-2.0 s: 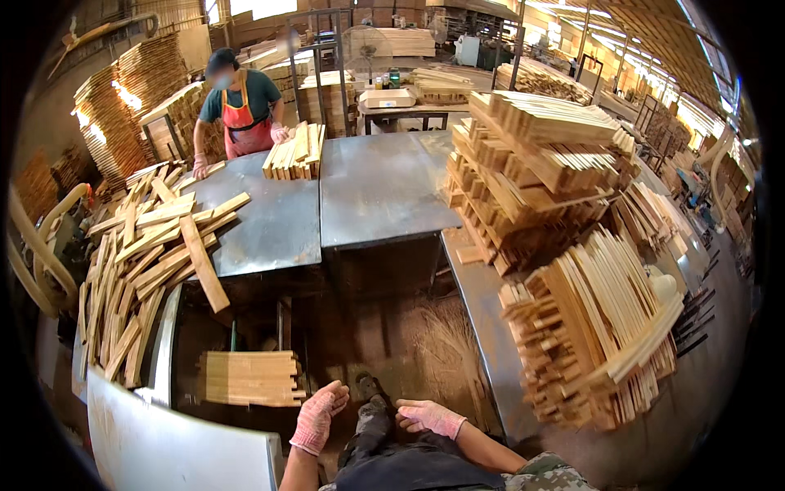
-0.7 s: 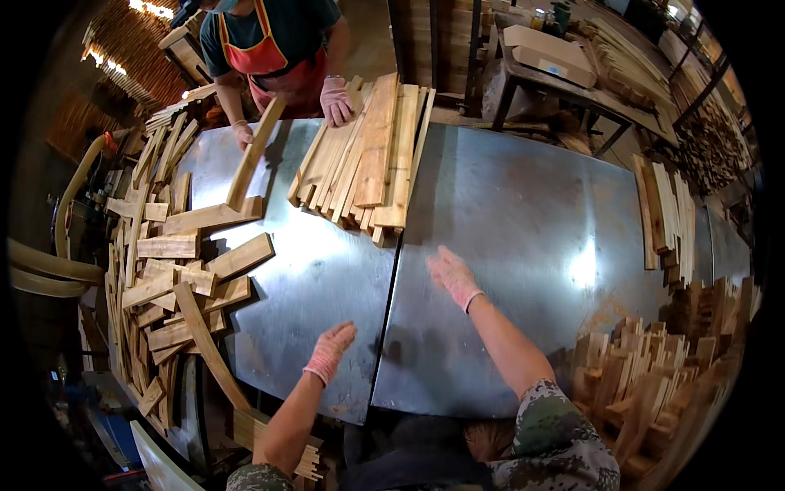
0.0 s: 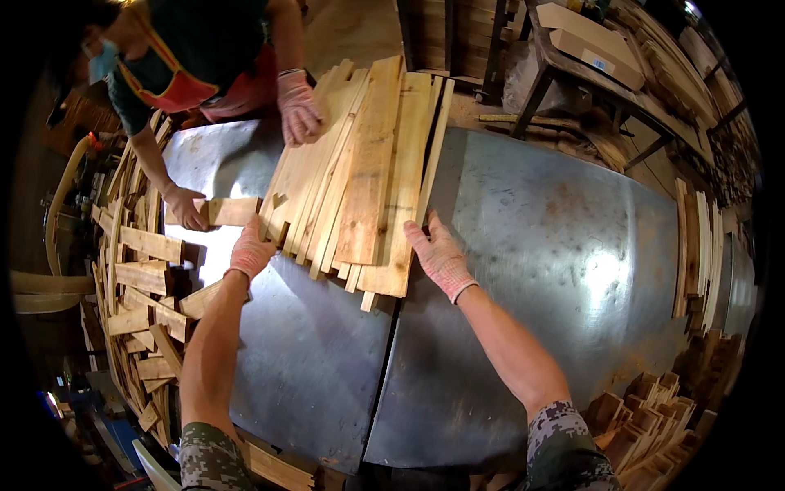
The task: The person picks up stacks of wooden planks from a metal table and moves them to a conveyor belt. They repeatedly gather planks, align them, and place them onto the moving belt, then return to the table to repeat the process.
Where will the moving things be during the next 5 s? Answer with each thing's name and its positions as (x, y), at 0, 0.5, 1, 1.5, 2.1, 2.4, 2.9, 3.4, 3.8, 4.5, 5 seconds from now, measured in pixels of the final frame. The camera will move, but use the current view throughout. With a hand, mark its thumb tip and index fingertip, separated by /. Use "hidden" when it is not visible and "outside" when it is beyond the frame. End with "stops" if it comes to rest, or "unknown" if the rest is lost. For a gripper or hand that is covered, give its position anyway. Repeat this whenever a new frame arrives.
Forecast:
bundle of narrow wooden planks: (353, 178) (359, 179) (385, 303) (393, 452) (390, 472) outside outside outside outside outside outside
pair of wide wooden boards: (383, 172) (387, 174) (419, 291) (423, 455) (419, 470) outside outside outside outside outside outside
left hand: (271, 242)/(253, 214) (285, 257)/(278, 240) (334, 385)/(318, 362) (340, 487)/(329, 464) (346, 470)/(332, 434) outside/(355, 465) outside outside outside outside outside
right hand: (407, 224)/(433, 211) (398, 233)/(437, 207) (450, 360)/(464, 320) (439, 486)/(456, 460) (473, 463)/(478, 438) (476, 490)/(463, 478) outside outside outside outside outside

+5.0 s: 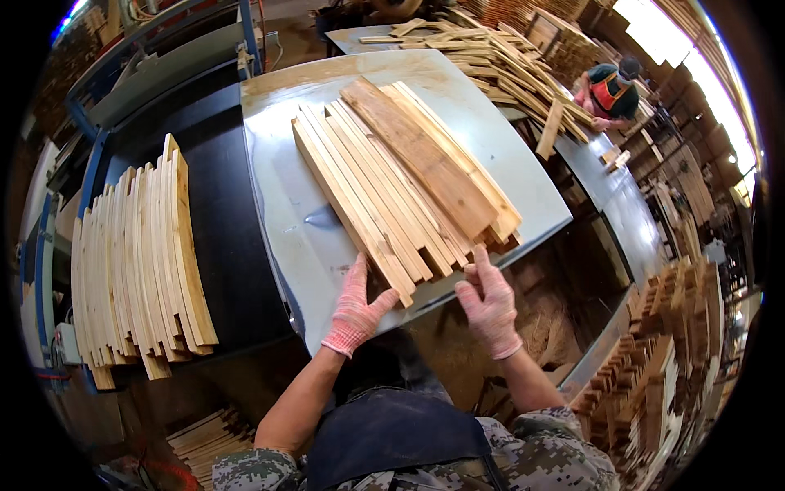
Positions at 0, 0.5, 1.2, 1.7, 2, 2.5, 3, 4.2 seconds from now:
small bunch of pale wooden strips: hidden hidden (273, 198) (204, 221) stops
pair of wide wooden boards: (427, 157) (427, 157) (427, 157) (427, 157) (425, 139) (425, 136) (462, 125) (523, 184)
left hand: (395, 293)/(359, 254) (386, 314)/(349, 267) (309, 310)/(252, 268) (233, 310)/(200, 271) (258, 294)/(237, 248) (333, 316)/(325, 275) (396, 282)/(387, 251) (308, 335)/(307, 295)
right hand: (465, 280)/(481, 244) (434, 275)/(465, 250) (291, 202)/(310, 194) (244, 222)/(266, 190) (421, 167)/(455, 140) (431, 178)/(462, 125) (481, 157)/(504, 121) (423, 215)/(427, 174)

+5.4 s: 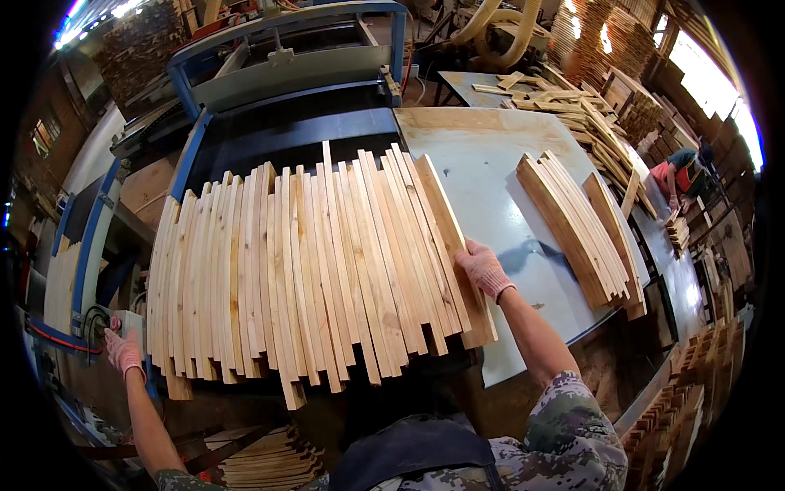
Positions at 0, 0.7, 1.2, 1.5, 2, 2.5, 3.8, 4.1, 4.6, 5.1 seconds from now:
bundle of narrow wooden planks: (574, 227) (592, 247) (580, 253) (577, 249) (576, 247) (560, 256) (238, 316) (188, 310) (175, 297) (166, 283)
single wooden plank: (455, 248) (417, 162) (417, 162) (417, 151) (409, 118) hidden hidden hidden hidden hidden
left hand: (131, 330)/(105, 327) (233, 336)/(227, 305) (468, 274)/(436, 250) (415, 204)/(394, 214) (433, 187)/(421, 186) (542, 287)/(522, 267) (224, 348)/(188, 332) (215, 353)/(173, 335) (197, 348)/(165, 325) (462, 337)/(454, 311)
right hand: (458, 252)/(454, 241) (570, 268)/(576, 260) (597, 246)/(611, 225) (593, 243)/(602, 232) (594, 247)/(604, 234) (576, 251)/(572, 248) (236, 334)/(261, 311) (185, 322)/(212, 305) (420, 321)/(422, 289) (629, 300)/(642, 286)

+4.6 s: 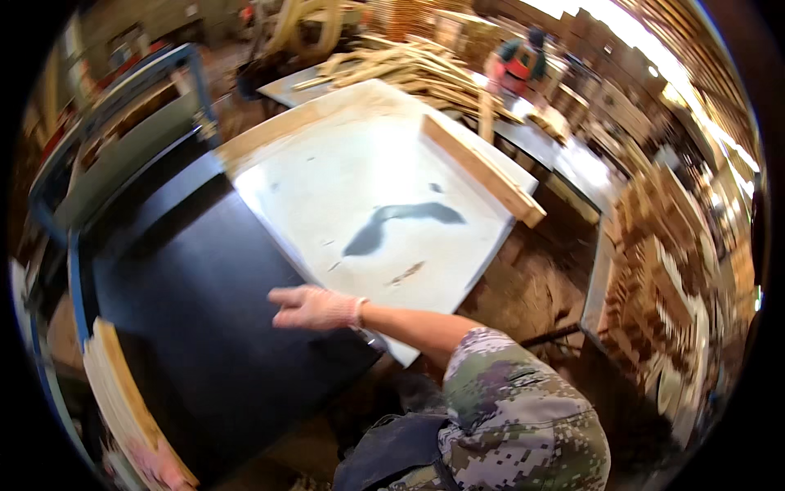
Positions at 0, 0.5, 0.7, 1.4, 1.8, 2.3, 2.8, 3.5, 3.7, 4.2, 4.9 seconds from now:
pair of wide wooden boards: (482, 168) (471, 162) (471, 173) (497, 249) (617, 258) (668, 326) (662, 303) hidden hidden hidden hidden
left hand: (160, 437)/(129, 431) (328, 317)/(312, 297) (413, 267)/(401, 253) (512, 265)/(507, 272) (605, 310)/(608, 287) (655, 284)/(663, 256) (662, 271)/(655, 270) (519, 351)/(502, 350) (442, 413)/(439, 418) (465, 488)/(471, 488) (476, 473)/(475, 470)
right hand: (282, 321)/(278, 292) (505, 201)/(514, 182) (509, 217)/(507, 212) (521, 316)/(524, 297) (609, 304)/(620, 294) (680, 322)/(671, 325) (666, 297)/(656, 307) (647, 301)/(646, 298) (600, 304)/(594, 291) (484, 443)/(461, 431) (358, 490)/(345, 478)

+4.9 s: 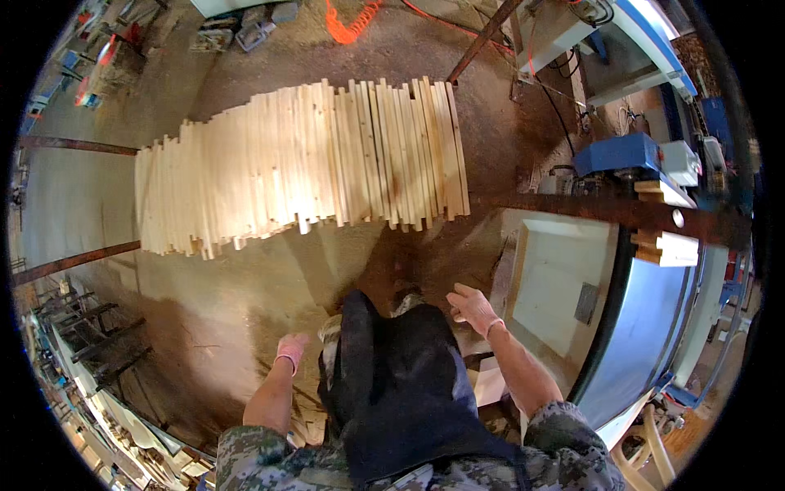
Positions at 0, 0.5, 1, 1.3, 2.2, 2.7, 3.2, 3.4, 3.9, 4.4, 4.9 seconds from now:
wide bundle of pale wooden strips: (411, 153) (411, 153) (401, 160) (400, 159) (402, 171) (396, 181) (399, 202) (402, 202) (400, 225) (374, 247) (595, 315)
left hand: (307, 343)/(306, 339) (353, 230)/(349, 235) (343, 213)/(347, 216) (349, 215)/(353, 216) (345, 220)/(348, 225) (350, 238)/(351, 244) (345, 231)/(349, 232) (349, 233)/(352, 236) (331, 279)/(337, 278) (303, 297)/(306, 286) (464, 330)/(467, 299)
right hand: (449, 298)/(456, 286) (464, 222)/(476, 225) (462, 201)/(462, 208) (459, 202)/(459, 212) (449, 220)/(453, 230) (455, 221)/(458, 226) (460, 221)/(456, 226) (456, 219)/(454, 220) (457, 251)/(452, 253) (473, 315)/(463, 291) (587, 425)/(585, 404)

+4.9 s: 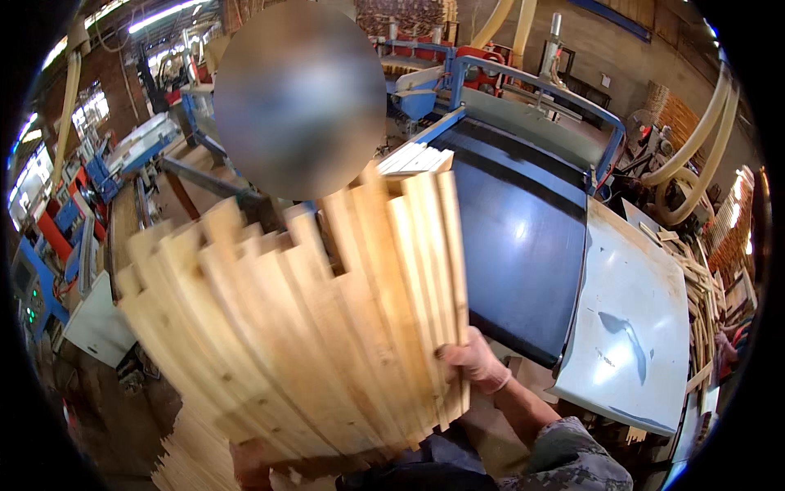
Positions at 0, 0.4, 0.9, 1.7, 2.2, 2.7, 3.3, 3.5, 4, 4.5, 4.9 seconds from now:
wide bundle of pale wooden strips: (313, 325) (490, 260) (507, 267) (468, 226) (444, 239) (444, 239) hidden hidden hidden hidden hidden
left hand: (273, 402)/(273, 390) (421, 312)/(411, 280) (464, 264)/(450, 263) (420, 294)/(419, 279) outside (310, 490)/(312, 489) (268, 479)/outside (263, 478)/outside (270, 465)/(272, 473) (272, 467)/(273, 471) (278, 449)/(268, 454)
right hand: (440, 351)/(431, 344) (568, 303)/(553, 295) (563, 310)/(559, 313) (518, 252)/(523, 268) (540, 287)/(541, 281) (431, 379)/(435, 379) (276, 409)/(291, 395) (276, 409)/(295, 400) (281, 410)/(301, 397) (278, 407)/(297, 395) (271, 387)/(290, 381)

